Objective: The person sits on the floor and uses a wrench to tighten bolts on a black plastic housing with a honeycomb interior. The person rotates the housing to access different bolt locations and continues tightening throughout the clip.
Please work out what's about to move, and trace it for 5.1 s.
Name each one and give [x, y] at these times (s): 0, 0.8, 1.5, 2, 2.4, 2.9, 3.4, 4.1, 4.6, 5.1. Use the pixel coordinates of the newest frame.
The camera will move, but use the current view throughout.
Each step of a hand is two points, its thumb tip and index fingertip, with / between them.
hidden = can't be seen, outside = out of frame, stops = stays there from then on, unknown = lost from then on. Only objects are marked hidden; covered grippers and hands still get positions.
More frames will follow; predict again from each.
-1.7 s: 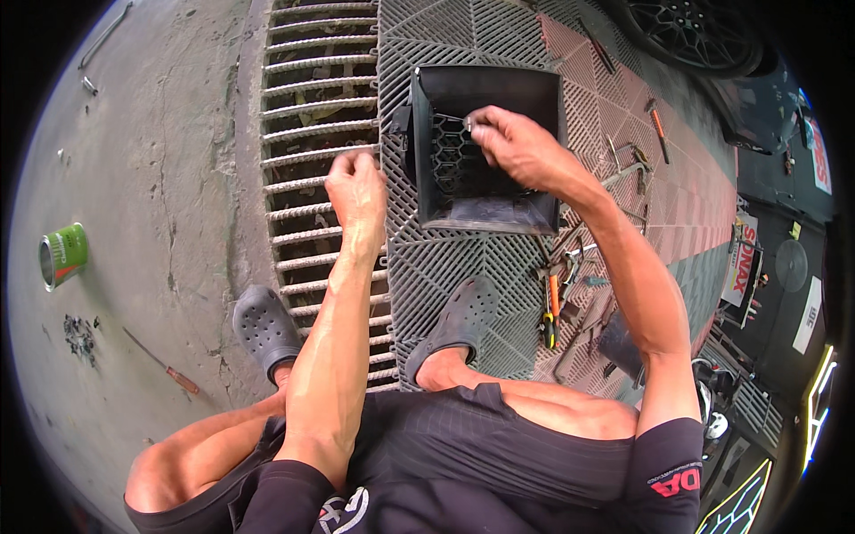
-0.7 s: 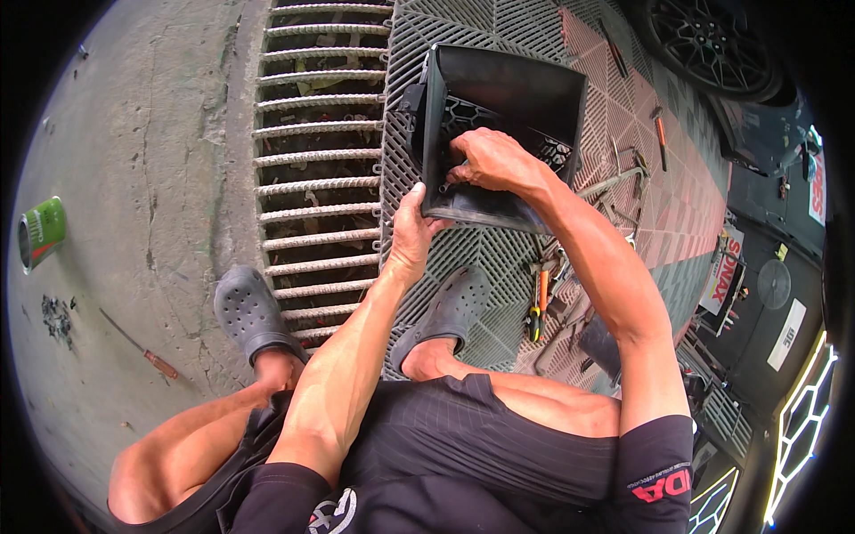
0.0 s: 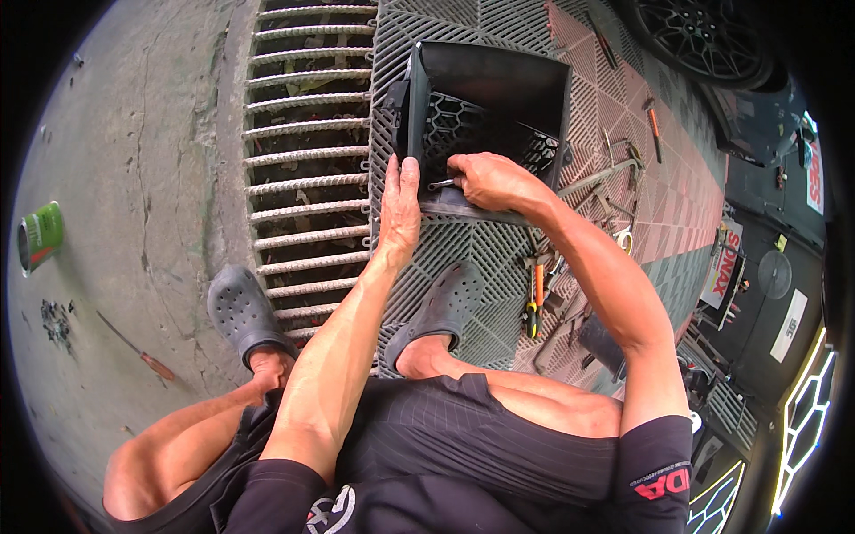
small silver combination wrench: [452, 182] [439, 164] [450, 176] [446, 166] [442, 165] [454, 165] [443, 166] [451, 170] [448, 164] [443, 161]
right hand: [461, 182]/[454, 175] [447, 159]/[446, 152] [455, 173]/[462, 174] [448, 160]/[456, 157] [445, 159]/[452, 152] [462, 163]/[472, 164] [447, 160]/[454, 153] [470, 169]/[465, 165] [469, 155]/[460, 153] [459, 146]/[449, 146]

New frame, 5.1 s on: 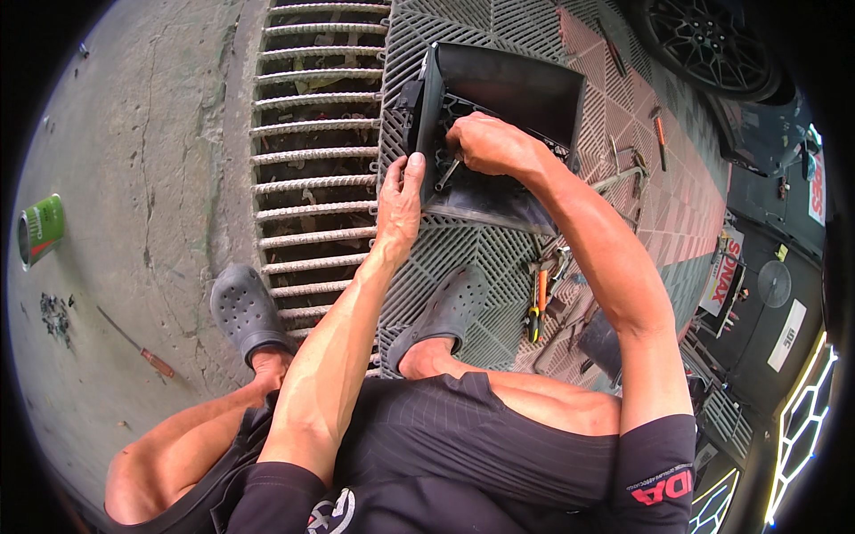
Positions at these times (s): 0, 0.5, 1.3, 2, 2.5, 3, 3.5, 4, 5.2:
small silver combination wrench: [453, 166] [466, 192] [452, 168] [465, 171] [457, 169] [469, 190] [460, 165] [454, 163] [460, 169]
right hand: [469, 151]/[460, 151] [480, 191]/[479, 188] [467, 155]/[460, 151] [484, 170]/[483, 166] [475, 161]/[471, 158] [479, 187]/[484, 186] [483, 161]/[476, 159] [470, 152]/[465, 148] [478, 160]/[479, 158]

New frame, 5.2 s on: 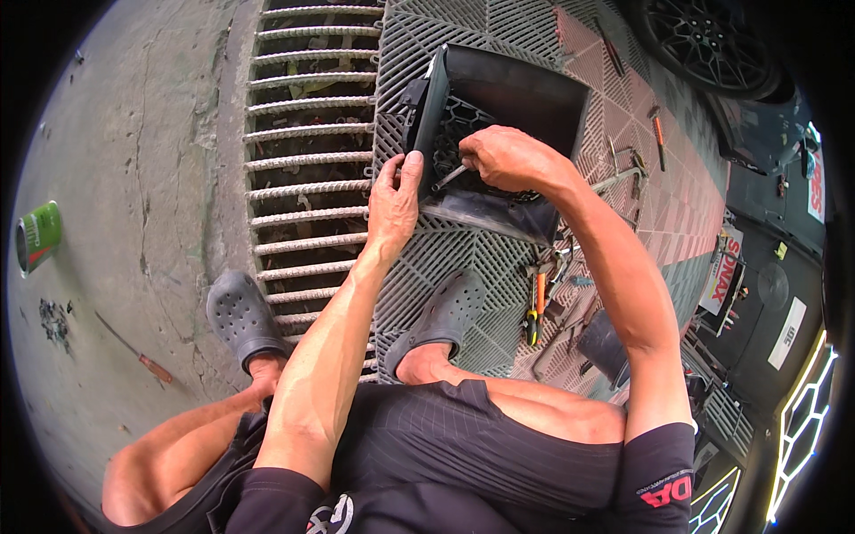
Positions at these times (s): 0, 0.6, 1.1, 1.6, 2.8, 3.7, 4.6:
right hand: [474, 164]/[474, 161] [475, 181]/[481, 180] [481, 170]/[484, 168] [462, 161]/[466, 157] [466, 158]/[473, 157] [473, 184]/[481, 188] [455, 155]/[464, 149]

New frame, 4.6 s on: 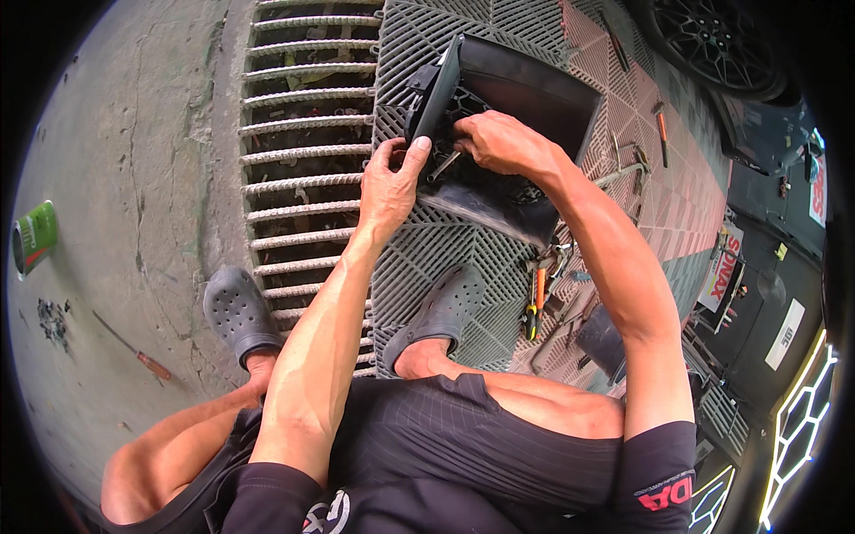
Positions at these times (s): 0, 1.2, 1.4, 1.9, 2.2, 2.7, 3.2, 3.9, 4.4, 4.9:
small silver combination wrench: [452, 158] [490, 138] [472, 131] [475, 150] [463, 156] [461, 160] [458, 186] [464, 164] [458, 181] [470, 163]
right hand: [457, 148]/[467, 142] [473, 149]/[472, 153] [471, 151]/[470, 157] [463, 148]/[468, 147] [458, 147]/[463, 153] [457, 158]/[469, 159] [452, 186]/[468, 187] [468, 157]/[479, 160] [464, 182]/[471, 182] [479, 166]/[485, 167]

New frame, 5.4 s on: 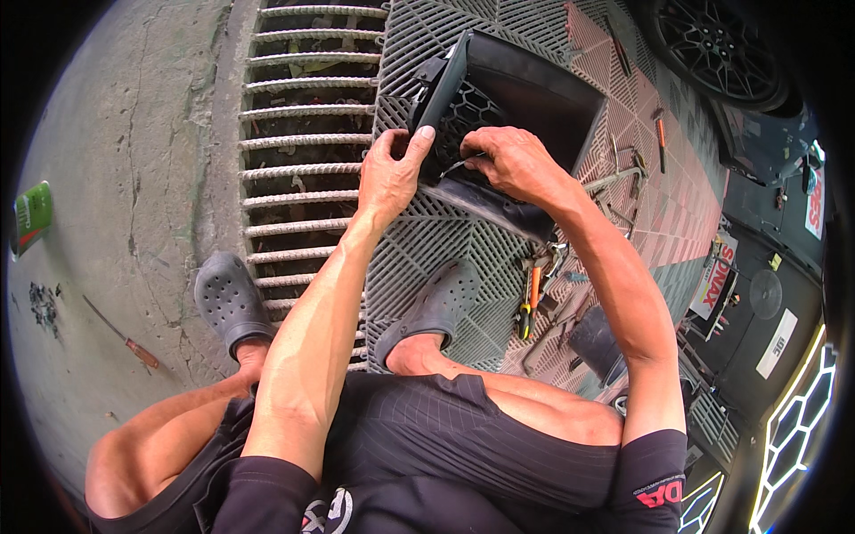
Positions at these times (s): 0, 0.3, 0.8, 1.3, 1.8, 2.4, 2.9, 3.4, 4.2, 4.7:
small silver combination wrench: [462, 163] [464, 156] [462, 157] [458, 155] [450, 148] [459, 158] [456, 163] [445, 182] [475, 139] [462, 146]
right hand: [472, 165]/[471, 154] [472, 161]/[468, 147] [471, 159]/[468, 149] [467, 156]/[469, 144] [456, 145]/[451, 133] [465, 157]/[469, 145] [463, 161]/[469, 156] [447, 184]/[461, 187] [466, 137]/[466, 141] [473, 150]/[468, 146]

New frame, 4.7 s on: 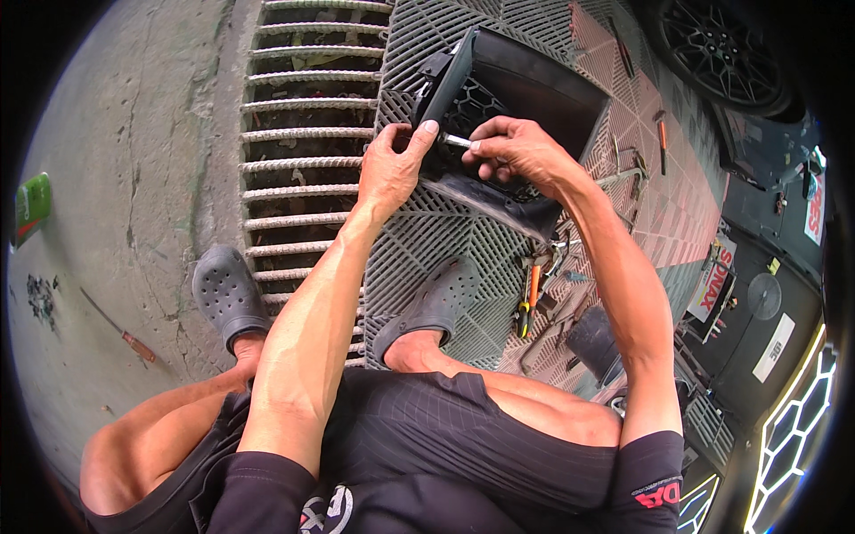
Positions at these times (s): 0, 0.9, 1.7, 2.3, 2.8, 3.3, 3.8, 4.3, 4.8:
small silver combination wrench: [466, 143] [456, 154] [460, 173] [458, 153] [460, 161] [476, 144] [461, 152] [456, 152] [461, 158]
right hand: [477, 147]/[472, 143] [463, 149]/[477, 135] [464, 175]/[474, 178] [461, 150]/[472, 144] [468, 158]/[484, 152] [483, 144]/[495, 148] [469, 144]/[477, 145] [462, 141]/[468, 131] [471, 153]/[484, 150]

